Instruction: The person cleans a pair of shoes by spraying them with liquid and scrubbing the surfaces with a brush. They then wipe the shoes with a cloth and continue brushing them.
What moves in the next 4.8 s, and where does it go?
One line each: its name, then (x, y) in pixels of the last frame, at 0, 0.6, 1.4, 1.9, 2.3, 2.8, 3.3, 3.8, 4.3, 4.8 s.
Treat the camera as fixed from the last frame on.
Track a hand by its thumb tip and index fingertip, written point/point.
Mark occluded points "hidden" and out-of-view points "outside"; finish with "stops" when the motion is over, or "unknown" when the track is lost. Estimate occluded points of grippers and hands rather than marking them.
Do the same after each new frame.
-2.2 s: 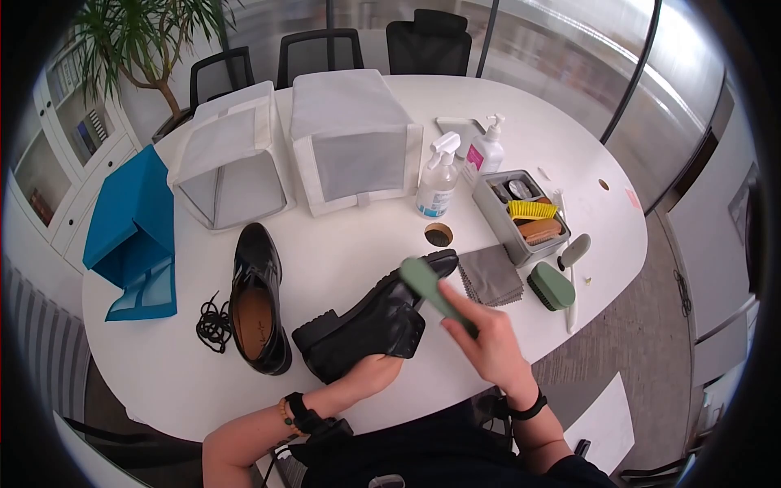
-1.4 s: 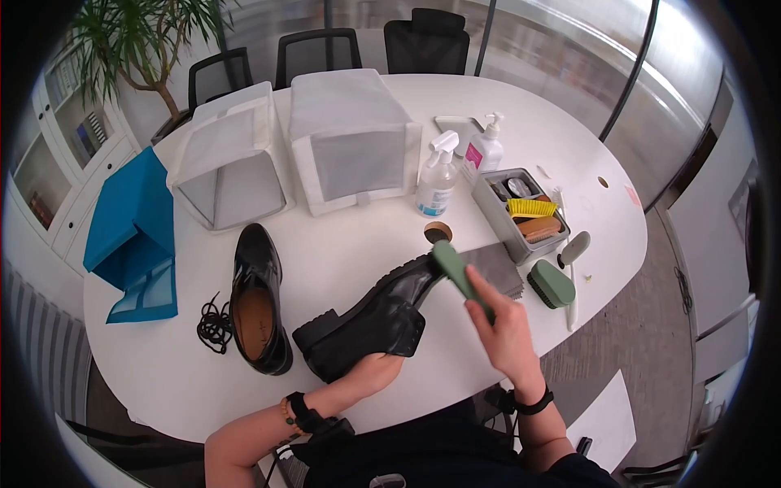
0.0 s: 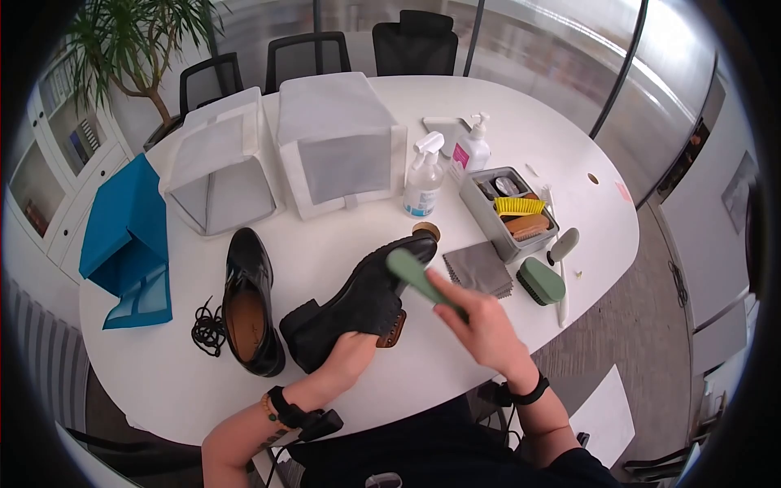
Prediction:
black leather shoe: (360, 301) (369, 296) (368, 331) (362, 332) (372, 312) (374, 300) (377, 302) (376, 301) (375, 302) (378, 294)
green long-handled shoe brush: (425, 283) (429, 286) (353, 321) (373, 303) (440, 280) (457, 265) (437, 278) (438, 278) (457, 257) (428, 291)
left hand: (379, 321)/(387, 319) (381, 303)/(385, 295) (403, 343)/(411, 345) (403, 329)/(412, 340) (386, 325)/(398, 337) (383, 311)/(394, 317) (383, 316)/(397, 309) (384, 318)/(398, 309) (382, 316)/(397, 307) (368, 282)/(387, 278)
right hand: (441, 310)/(434, 271) (445, 318)/(441, 276) (379, 322)/(357, 299) (397, 310)/(372, 293) (462, 294)/(439, 268) (462, 299)/(455, 264) (449, 305)/(446, 268) (451, 305)/(447, 265) (465, 284)/(466, 245) (443, 322)/(438, 282)

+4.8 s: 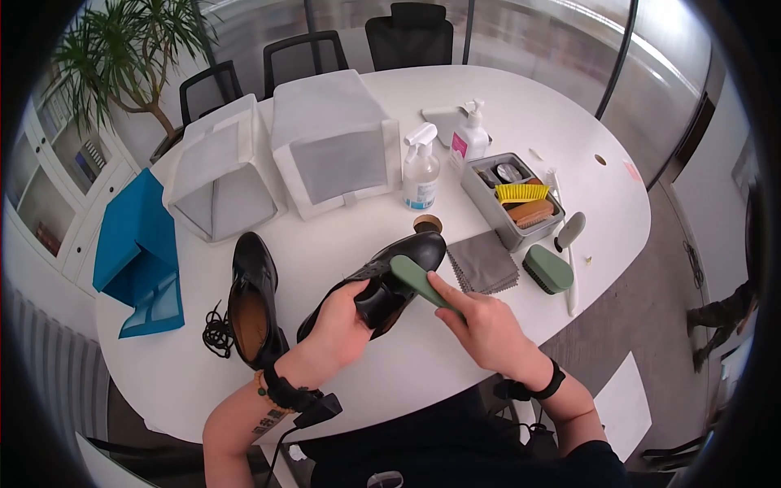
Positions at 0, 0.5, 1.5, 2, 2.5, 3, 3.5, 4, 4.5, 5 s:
green long-handled shoe brush: (426, 285) (438, 272) (420, 284) (439, 267) (440, 262) (426, 281) (430, 271) (439, 262) (424, 280) (423, 283)
left hand: (367, 279)/(386, 274) (355, 273)/(380, 269) (394, 303)/(400, 289) (397, 306)/(401, 288) (394, 308)/(399, 292) (395, 306)/(401, 289) (396, 308)/(402, 287) (400, 315)/(407, 298) (399, 321)/(405, 291) (399, 322)/(405, 291)
right hand: (442, 316)/(435, 275) (450, 299)/(449, 261) (440, 307)/(435, 268) (453, 288)/(450, 249) (454, 288)/(446, 253) (445, 306)/(432, 272) (446, 292)/(437, 257) (450, 288)/(444, 251) (443, 304)/(429, 268) (445, 305)/(429, 272)

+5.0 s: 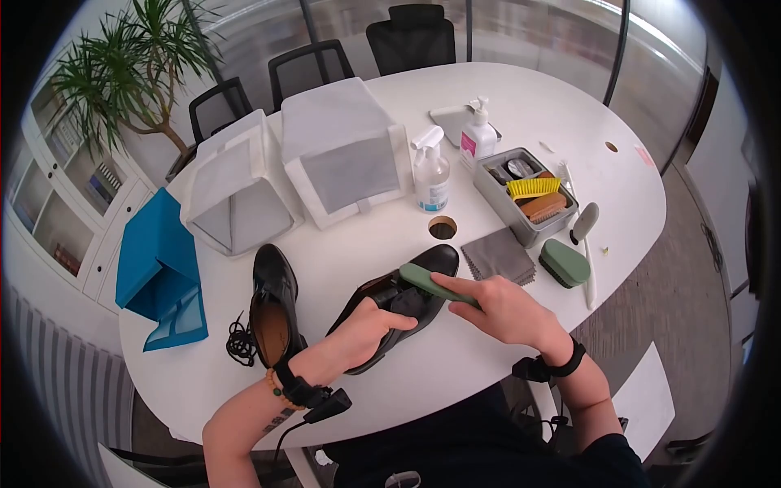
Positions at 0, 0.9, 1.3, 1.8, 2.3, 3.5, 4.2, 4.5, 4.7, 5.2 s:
green long-handled shoe brush: (438, 284) (430, 282) (424, 281) (420, 289) (430, 279) (429, 290) (428, 295) (441, 306) (448, 311) (476, 273)
left hand: (416, 324)/(422, 293) (417, 327)/(421, 296) (421, 333)/(423, 300) (421, 331)/(422, 302) (403, 294)/(421, 289) (423, 321)/(429, 302) (417, 317)/(425, 301) (420, 341)/(430, 307) (426, 351)/(435, 313) (409, 348)/(418, 294)
right hand: (460, 305)/(443, 273) (446, 302)/(428, 274) (445, 301)/(421, 269) (440, 308)/(416, 275) (449, 295)/(427, 269) (446, 304)/(429, 282) (447, 307)/(427, 284) (462, 315)/(439, 295) (468, 324)/(446, 303) (490, 292)/(478, 266)

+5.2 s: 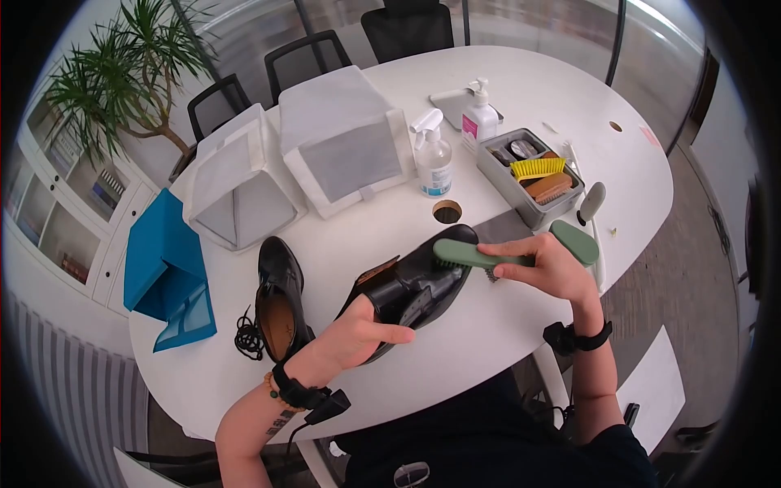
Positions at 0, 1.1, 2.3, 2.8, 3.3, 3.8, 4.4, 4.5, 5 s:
black leather shoe: (406, 290) (397, 306) (385, 308) (381, 306) (379, 304) (382, 307) (382, 305) stops
green long-handled shoe brush: (481, 256) (455, 238) (416, 227) (413, 230) (412, 245) (416, 239) (417, 258) (423, 232) (411, 274)
left hand: (414, 336)/(423, 280) (385, 285)/(408, 282) (361, 287)/(387, 277) (356, 288)/(381, 274) (358, 294)/(376, 277) (361, 293)/(388, 277) (358, 291)/(386, 276) (357, 290)/(385, 276) (354, 290)/(378, 278)
right hand: (497, 275)/(483, 250) (473, 260)/(459, 231) (434, 242)/(417, 218) (432, 246)/(413, 222) (438, 257)/(416, 235) (437, 254)/(418, 232) (445, 282)/(418, 264) (443, 256)/(425, 232) (440, 289)/(411, 270)

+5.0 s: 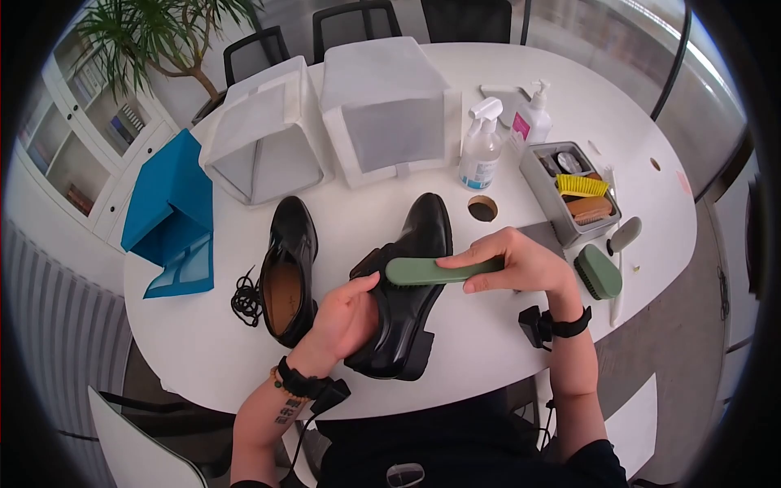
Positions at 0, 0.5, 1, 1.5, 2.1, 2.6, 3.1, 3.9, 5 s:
green long-handled shoe brush: (442, 270) (447, 257) (437, 276) (423, 267) (439, 252) (438, 301) (444, 270) (447, 281) (448, 275)
left hand: (376, 274)/(403, 265) (371, 268)/(403, 260) (372, 266)/(405, 257) (362, 260)/(405, 254) (364, 262)/(406, 256) (363, 263)/(405, 255) (363, 263)/(405, 256) (368, 258)/(407, 257) (362, 252)/(406, 256)
right hand: (470, 292)/(443, 265) (473, 277)/(450, 249) (464, 294)/(440, 269) (448, 293)/(425, 262) (460, 281)/(437, 253) (468, 309)/(440, 286) (468, 300)/(445, 278) (473, 303)/(447, 276) (475, 299)/(449, 270)

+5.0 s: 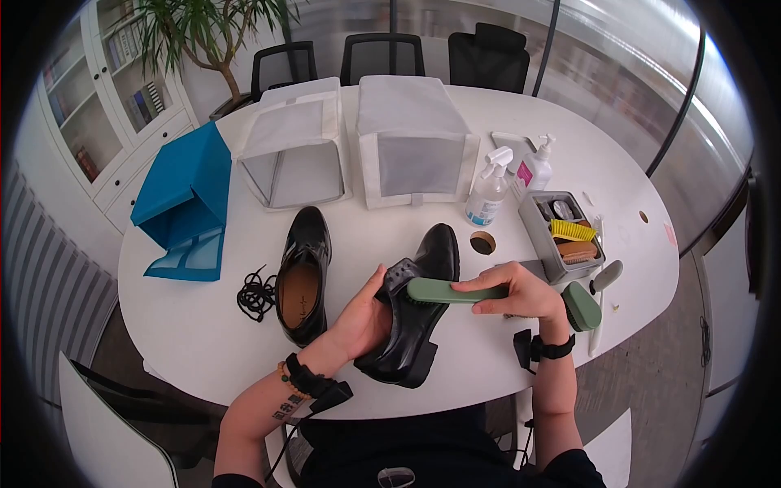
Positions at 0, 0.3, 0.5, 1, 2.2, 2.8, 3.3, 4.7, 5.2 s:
green long-handled shoe brush: (455, 292) (455, 293) (454, 293) (455, 292) (447, 300) (444, 310) (451, 289) (452, 282) (451, 296)
left hand: (382, 264)/(417, 274) (386, 266)/(417, 276) (388, 266)/(415, 276) (390, 270)/(415, 276) (385, 273)/(415, 276) (383, 274)/(415, 276) (386, 271)/(417, 276) (395, 280)/(412, 282) (392, 276)/(413, 284)
right hand: (476, 314)/(456, 287) (475, 315)/(455, 289) (475, 315)/(454, 289) (475, 318)/(453, 294) (472, 325)/(447, 304) (471, 323)/(447, 299) (470, 314)/(450, 289) (475, 300)/(459, 271) (474, 316)/(456, 288)

